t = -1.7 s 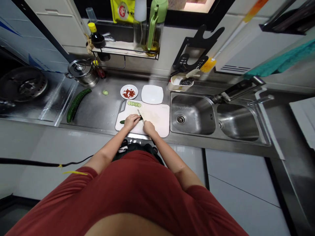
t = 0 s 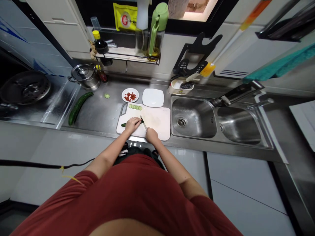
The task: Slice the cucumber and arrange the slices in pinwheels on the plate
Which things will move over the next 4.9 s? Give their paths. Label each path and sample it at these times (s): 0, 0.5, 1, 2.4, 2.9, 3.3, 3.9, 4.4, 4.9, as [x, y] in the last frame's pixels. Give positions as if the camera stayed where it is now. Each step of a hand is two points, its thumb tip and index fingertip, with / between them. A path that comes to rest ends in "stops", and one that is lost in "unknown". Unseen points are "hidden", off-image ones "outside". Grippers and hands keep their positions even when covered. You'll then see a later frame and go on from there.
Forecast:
kitchen knife with black handle: [146, 127] [142, 120] [145, 125] [149, 133] [150, 135] [154, 130] [158, 130] stops
thin cucumber slice: hidden hidden hidden hidden hidden hidden [154, 123] [151, 122] [149, 117]
left hand: [140, 122]/[142, 120] [140, 122]/[142, 121] [140, 122]/[142, 121] [141, 122]/[142, 120] [140, 122]/[142, 120] [140, 122]/[141, 120] [145, 118]/[146, 115] [153, 123]/[153, 120] [147, 117]/[148, 116]
right hand: [148, 133]/[147, 132] [146, 127]/[144, 125] [148, 132]/[146, 130] [152, 139]/[151, 138] [153, 140]/[152, 139] [158, 136]/[157, 135] [161, 130]/[160, 125] [159, 129]/[157, 124] [162, 132]/[161, 127]

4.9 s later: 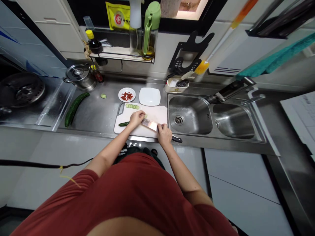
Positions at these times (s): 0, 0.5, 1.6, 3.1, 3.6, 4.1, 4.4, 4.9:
kitchen knife with black handle: [156, 128] [158, 128] [159, 128] [145, 123] [143, 122] [143, 123] [144, 125] [144, 127]
thin cucumber slice: [146, 116] [140, 108] stops
left hand: [144, 116]/[145, 115] [137, 109]/[138, 106] [138, 108]/[138, 108] [138, 120]/[139, 120] stops
right hand: [159, 130]/[158, 125] [162, 131]/[161, 127] [163, 132]/[161, 127] [146, 127]/[146, 126] [145, 127]/[145, 126] [145, 128]/[144, 127] [147, 130]/[146, 129] [148, 132]/[146, 130]

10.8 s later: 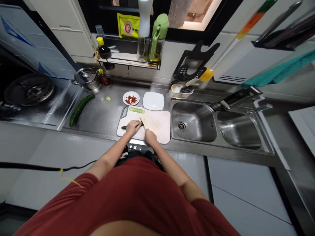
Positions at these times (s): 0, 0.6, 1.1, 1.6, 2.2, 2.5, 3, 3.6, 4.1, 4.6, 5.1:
kitchen knife with black handle: [145, 128] [144, 128] [143, 125] [146, 131] [148, 135] [148, 136] [154, 133] [157, 133] [159, 133] stops
thin cucumber slice: hidden hidden hidden hidden hidden hidden [149, 125] [149, 123] [145, 117] [145, 112] [145, 112]
left hand: [141, 124]/[142, 124] [141, 124]/[142, 124] [141, 124]/[142, 124] [141, 124]/[142, 124] [141, 124]/[142, 124] [141, 124]/[142, 124] [140, 124]/[141, 122] [149, 123]/[149, 121] [144, 117]/[144, 116] [143, 112]/[144, 111] [144, 112]/[145, 112]
right hand: [148, 135]/[146, 133] [148, 134]/[146, 133] [147, 133]/[145, 131] [149, 138]/[148, 136] [151, 143]/[150, 141] [151, 144]/[151, 142] [158, 138]/[156, 133] [159, 135]/[157, 129] [162, 138]/[160, 132] stops

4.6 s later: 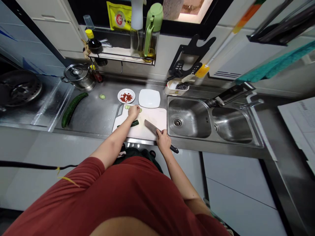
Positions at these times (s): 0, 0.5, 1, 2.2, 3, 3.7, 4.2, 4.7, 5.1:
short cut cucumber: [129, 125] [129, 125] [129, 125] [123, 119] [111, 112] stops
thin cucumber slice: [140, 110] [140, 110] [140, 110] [141, 110] [141, 110] [141, 110] [141, 110] [141, 110] [132, 118]
left hand: [138, 109]/[140, 109] [140, 109]/[140, 109] [139, 109]/[140, 109] [129, 120]/[127, 115] [117, 112]/[113, 109] [135, 112]/[134, 110] [140, 111]/[141, 110] [140, 111]/[142, 109] [132, 117]/[135, 116]

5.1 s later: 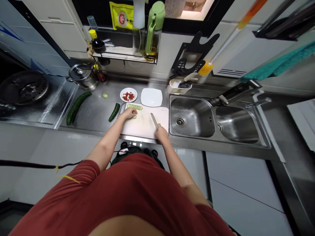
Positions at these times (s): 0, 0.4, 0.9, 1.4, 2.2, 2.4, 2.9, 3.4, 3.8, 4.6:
kitchen knife with black handle: [156, 125] [156, 125] [146, 126] [144, 126] stops
right hand: [159, 130]/[157, 128] [158, 130]/[157, 127] [151, 130]/[149, 128] [149, 130]/[147, 128] [150, 129]/[147, 128] [150, 128]/[147, 127] [148, 127]/[145, 127] stops

